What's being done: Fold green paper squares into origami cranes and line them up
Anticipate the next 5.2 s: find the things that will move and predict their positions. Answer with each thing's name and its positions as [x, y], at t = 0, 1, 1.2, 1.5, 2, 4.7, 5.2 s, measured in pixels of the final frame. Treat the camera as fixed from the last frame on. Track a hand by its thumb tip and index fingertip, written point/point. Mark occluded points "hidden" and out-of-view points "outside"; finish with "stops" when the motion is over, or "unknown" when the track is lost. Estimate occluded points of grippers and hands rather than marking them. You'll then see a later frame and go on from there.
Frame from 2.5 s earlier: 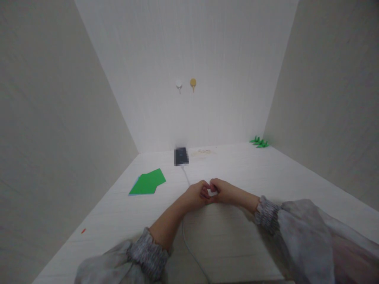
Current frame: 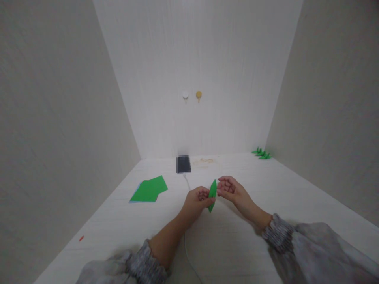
green folded origami paper: [212, 196] [213, 190] [214, 190] [214, 190] [216, 196] [175, 185] [175, 185]
left hand: [216, 199]/[212, 196] [214, 191]/[213, 193] [214, 191]/[214, 194] [215, 192]/[216, 195] [217, 195]/[216, 196] [178, 185]/[174, 185] [178, 185]/[174, 184]
right hand: [217, 192]/[218, 183] [215, 190]/[218, 191] [214, 191]/[218, 190] [215, 191]/[219, 191] [215, 190]/[218, 188] unknown

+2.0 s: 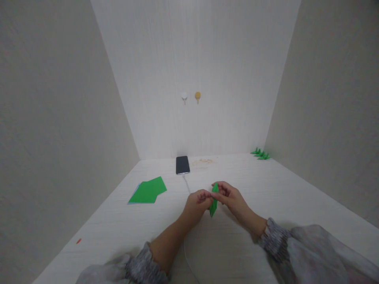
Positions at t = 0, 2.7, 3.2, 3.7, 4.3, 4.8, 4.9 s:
green folded origami paper: [214, 200] [173, 188] [173, 188] [171, 188] [192, 190] [203, 183] [203, 184]
left hand: [215, 198]/[214, 199] [176, 188]/[172, 187] [176, 188]/[172, 187] [174, 188]/[170, 188] [193, 188]/[193, 189] [205, 184]/[205, 186] [205, 185]/[205, 187]

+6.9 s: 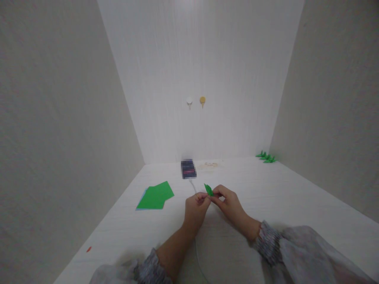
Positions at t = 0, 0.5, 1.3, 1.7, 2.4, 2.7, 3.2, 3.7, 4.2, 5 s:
left hand: [210, 198]/[214, 198] [208, 196]/[211, 198] [206, 195]/[210, 198] [206, 195]/[210, 199] [209, 197]/[212, 198] [209, 198]/[211, 198] [208, 197]/[210, 198] [209, 196]/[212, 196] [205, 194]/[208, 194] [206, 194]/[198, 187]

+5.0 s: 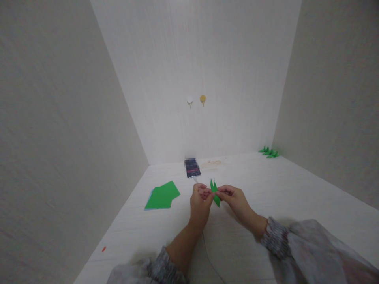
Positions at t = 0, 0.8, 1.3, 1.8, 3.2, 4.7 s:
green folded origami paper: [215, 192] [213, 195] [214, 205] [215, 210] [214, 206] [216, 206]
left hand: [214, 193]/[206, 188] [214, 192]/[204, 188] [216, 202]/[206, 193] [217, 208]/[208, 198] [217, 202]/[205, 196] [220, 201]/[207, 195]
right hand: [216, 193]/[216, 192] [216, 196]/[217, 198] [218, 193]/[218, 193] [219, 200]/[219, 202] [215, 197]/[218, 200] [217, 197]/[222, 202]

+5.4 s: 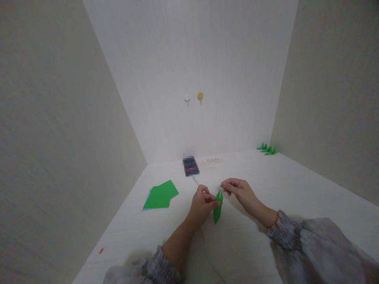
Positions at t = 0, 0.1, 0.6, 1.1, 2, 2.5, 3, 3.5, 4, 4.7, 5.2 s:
green folded origami paper: [218, 207] [217, 206] [219, 208] [215, 202] [217, 199] [218, 201] [215, 198] [218, 199] stops
left hand: [222, 202]/[207, 194] [221, 202]/[207, 194] [223, 203]/[210, 194] [218, 197]/[205, 193] [220, 195]/[207, 189] [218, 193]/[208, 189] [212, 192]/[209, 190] [213, 194]/[215, 190] [218, 195]/[215, 188] [217, 192]/[213, 193] [217, 192]/[212, 194]
right hand: [223, 183]/[223, 190] [223, 180]/[222, 188] [217, 195]/[220, 200] [222, 182]/[219, 190] [218, 191]/[221, 196] [218, 191]/[222, 196] [220, 199]/[213, 197] [219, 194]/[217, 196] [220, 188]/[218, 190] [219, 191]/[220, 194] [217, 192]/[220, 193]

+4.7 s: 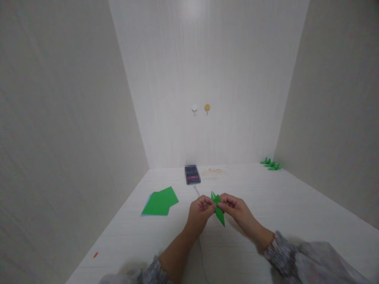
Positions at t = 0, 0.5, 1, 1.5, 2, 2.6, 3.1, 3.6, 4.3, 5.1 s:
green folded origami paper: [219, 209] [219, 209] [218, 211] [216, 214] [216, 220] [220, 219] [217, 218] [220, 202] [211, 199] [216, 210]
left hand: [218, 204]/[214, 206] [218, 205]/[213, 206] [217, 203]/[215, 204] [218, 203]/[215, 209] [213, 198]/[213, 208] [221, 207]/[215, 212] [219, 205]/[214, 212] [219, 202]/[215, 203] [214, 198]/[217, 202] [215, 204]/[216, 201]
right hand: [220, 204]/[220, 207] [218, 205]/[221, 206] [218, 205]/[221, 205] [214, 211]/[217, 215] [214, 219]/[216, 219] [216, 215]/[220, 217] [213, 214]/[213, 217] [220, 206]/[221, 212] [218, 210]/[211, 201] [221, 212]/[215, 209]

